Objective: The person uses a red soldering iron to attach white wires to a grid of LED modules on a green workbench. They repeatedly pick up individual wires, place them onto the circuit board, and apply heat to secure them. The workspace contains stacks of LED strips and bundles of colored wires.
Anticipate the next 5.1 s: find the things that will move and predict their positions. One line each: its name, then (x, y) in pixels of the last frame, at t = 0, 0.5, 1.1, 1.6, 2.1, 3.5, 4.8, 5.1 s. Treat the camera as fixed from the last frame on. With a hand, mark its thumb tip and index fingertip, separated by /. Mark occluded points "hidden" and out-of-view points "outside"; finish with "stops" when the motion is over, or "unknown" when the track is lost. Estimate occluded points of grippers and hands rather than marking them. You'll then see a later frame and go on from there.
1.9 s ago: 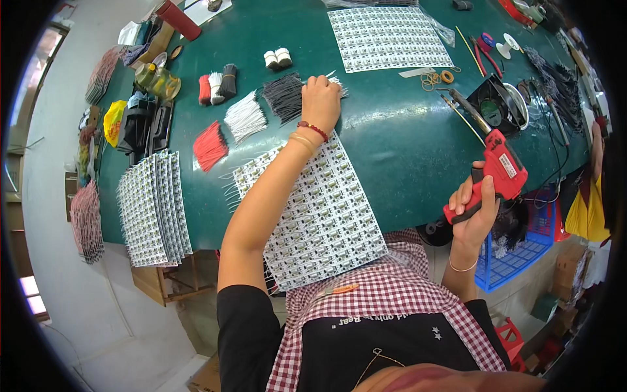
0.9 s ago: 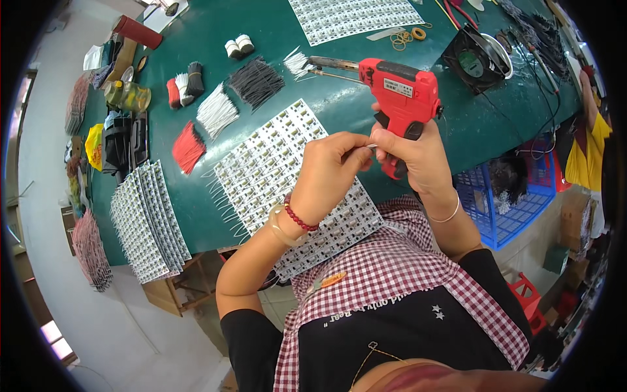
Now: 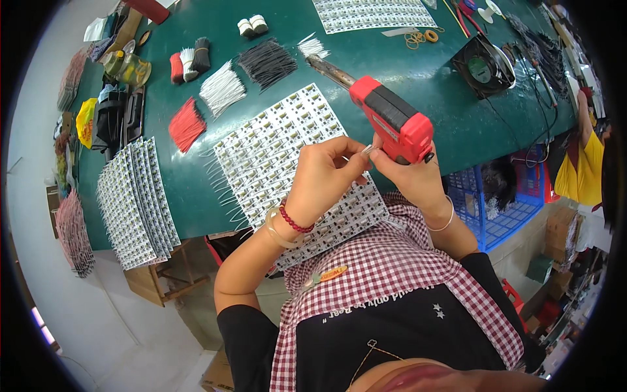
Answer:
red soldering gun: (390, 115) (397, 99) (388, 116) (371, 110) (362, 132) (382, 116) (370, 124) (369, 128)
left hand: (365, 156)/(364, 158) (357, 152)/(357, 153) (358, 160)/(357, 156) (271, 138)/(278, 129) (274, 141)/(279, 129) (277, 140)/(280, 132) (272, 137)/(278, 128) (273, 137)/(278, 127)
right hand: (372, 154)/(377, 136) (376, 138)/(377, 119) (368, 155)/(373, 152) (366, 138)/(366, 139) (351, 162)/(359, 154) (372, 146)/(371, 134) (360, 155)/(365, 147) (357, 159)/(363, 154)

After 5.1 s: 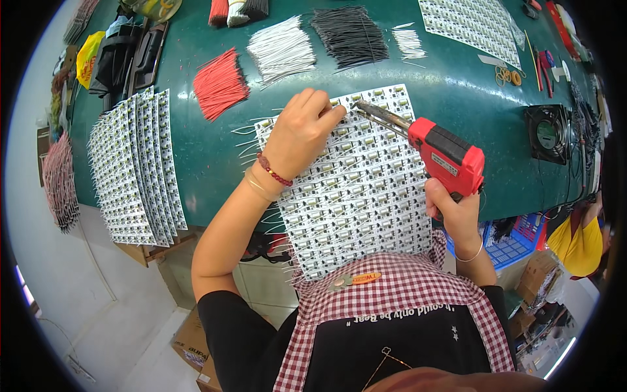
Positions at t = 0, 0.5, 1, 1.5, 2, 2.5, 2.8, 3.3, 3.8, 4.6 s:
red soldering gun: (443, 153) (443, 154) (451, 154) (454, 143) (439, 143) (450, 142) (454, 139) (444, 140) (442, 142) (449, 145)
left hand: (326, 122)/(338, 113) (326, 120)/(339, 112) (329, 119)/(343, 111) (331, 116)/(342, 109) (332, 118)/(342, 108) (333, 116)/(343, 109) (325, 101)/(334, 94) (328, 113)/(343, 102) (328, 111)/(342, 103) (332, 114)/(344, 104)
right hand: (422, 182)/(426, 176) (423, 183)/(426, 177) (427, 184)/(431, 178) (435, 176)/(437, 161) (423, 173)/(426, 167) (432, 172)/(436, 163) (435, 169)/(438, 162) (427, 170)/(430, 164) (425, 172)/(428, 168) (429, 175)/(431, 173)

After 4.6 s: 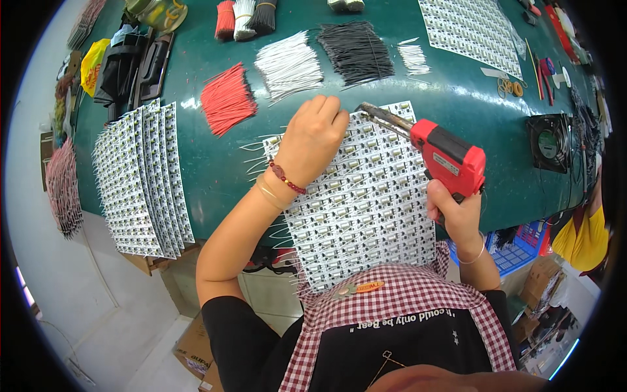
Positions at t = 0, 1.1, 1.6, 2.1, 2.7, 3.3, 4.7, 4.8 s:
red soldering gun: (445, 154) (463, 152) (485, 153) (469, 153) (457, 153) (450, 156) (473, 155) (473, 155)
small bunch of short white wires: hidden hidden (325, 111) (359, 110) (346, 115) (349, 113) stops
left hand: (332, 126)/(344, 116) (337, 128)/(346, 118) (308, 115)/(319, 106) (348, 113)/(353, 107) (336, 113)/(335, 111) (340, 113)/(340, 111) stops
right hand: (426, 184)/(428, 182) (444, 178)/(442, 186) (470, 177)/(462, 163) (457, 177)/(449, 168) (441, 182)/(440, 192) (432, 185)/(431, 191) (455, 181)/(450, 165) (456, 181)/(450, 165)

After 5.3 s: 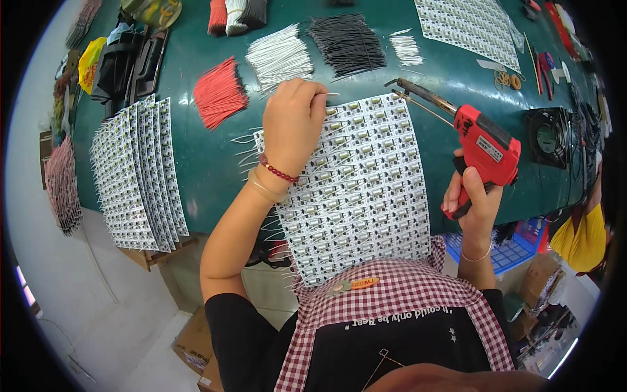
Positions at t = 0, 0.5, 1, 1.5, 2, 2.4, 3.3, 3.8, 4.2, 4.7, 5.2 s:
red soldering gun: (483, 142) (460, 146) (455, 145) (452, 147) (444, 154) (452, 152) (458, 150) (455, 154) (449, 158) (459, 158) (457, 167)
left hand: (323, 97)/(323, 94) (348, 110)/(355, 105) (340, 107)/(352, 101) (344, 105)/(353, 101) (345, 106)/(354, 101) (345, 106)/(354, 101) (345, 105)/(354, 101) (345, 113)/(356, 105) (347, 117)/(359, 108) (348, 117)/(358, 109) (351, 121)/(363, 115)
right hand: (467, 166)/(458, 149) (444, 171)/(440, 168) (439, 171)/(437, 176) (434, 173)/(435, 175) (423, 182)/(427, 184) (431, 180)/(433, 179) (436, 178)/(439, 175) (434, 183)/(437, 180) (429, 186)/(430, 183) (439, 184)/(439, 179) (437, 193)/(439, 190)

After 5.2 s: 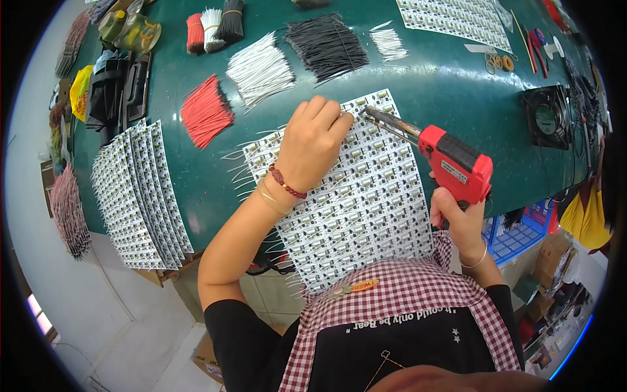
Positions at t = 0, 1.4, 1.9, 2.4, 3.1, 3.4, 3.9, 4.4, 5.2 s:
red soldering gun: (452, 162) (451, 173) (446, 173) (448, 171) (450, 172) (441, 175) (445, 174) (469, 173) (451, 179)
right hand: (433, 191)/(435, 187) (429, 205)/(433, 187) (426, 204)/(430, 185) (427, 202)/(431, 184) (428, 203)/(432, 185) (421, 206)/(426, 196) (425, 205)/(429, 191) (450, 199)/(446, 178) (435, 203)/(433, 196)

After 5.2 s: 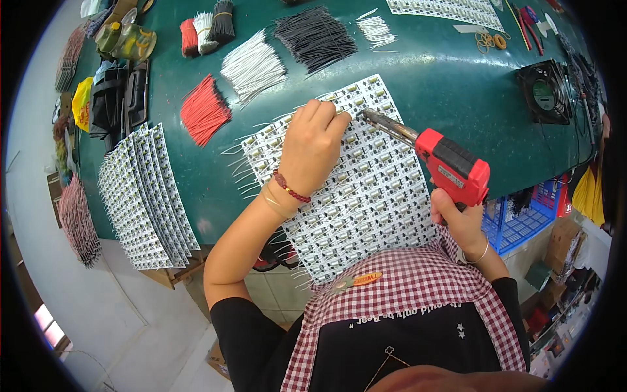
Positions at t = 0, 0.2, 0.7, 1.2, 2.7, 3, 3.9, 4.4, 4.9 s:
red soldering gun: (449, 164) (445, 168) (444, 168) (453, 167) (453, 165) (481, 156) (531, 157) (526, 154) (467, 144)
small bunch of short white wires: hidden hidden hidden hidden hidden hidden (361, 27) (382, 57) (440, 182)
left hand: (337, 126)/(346, 120) (339, 127)/(347, 120) (336, 128)/(347, 119) (336, 129)/(346, 119) (345, 123)/(343, 122) (330, 129)/(329, 128) (364, 48)/(362, 43) (390, 72)/(396, 71) (436, 183)/(427, 190)
right hand: (434, 189)/(432, 182) (424, 198)/(429, 186) (423, 200)/(428, 188) (431, 197)/(435, 180) (433, 196)/(437, 181) (460, 180)/(457, 162) (517, 170)/(508, 152) (514, 168)/(507, 153) (456, 186)/(452, 144)

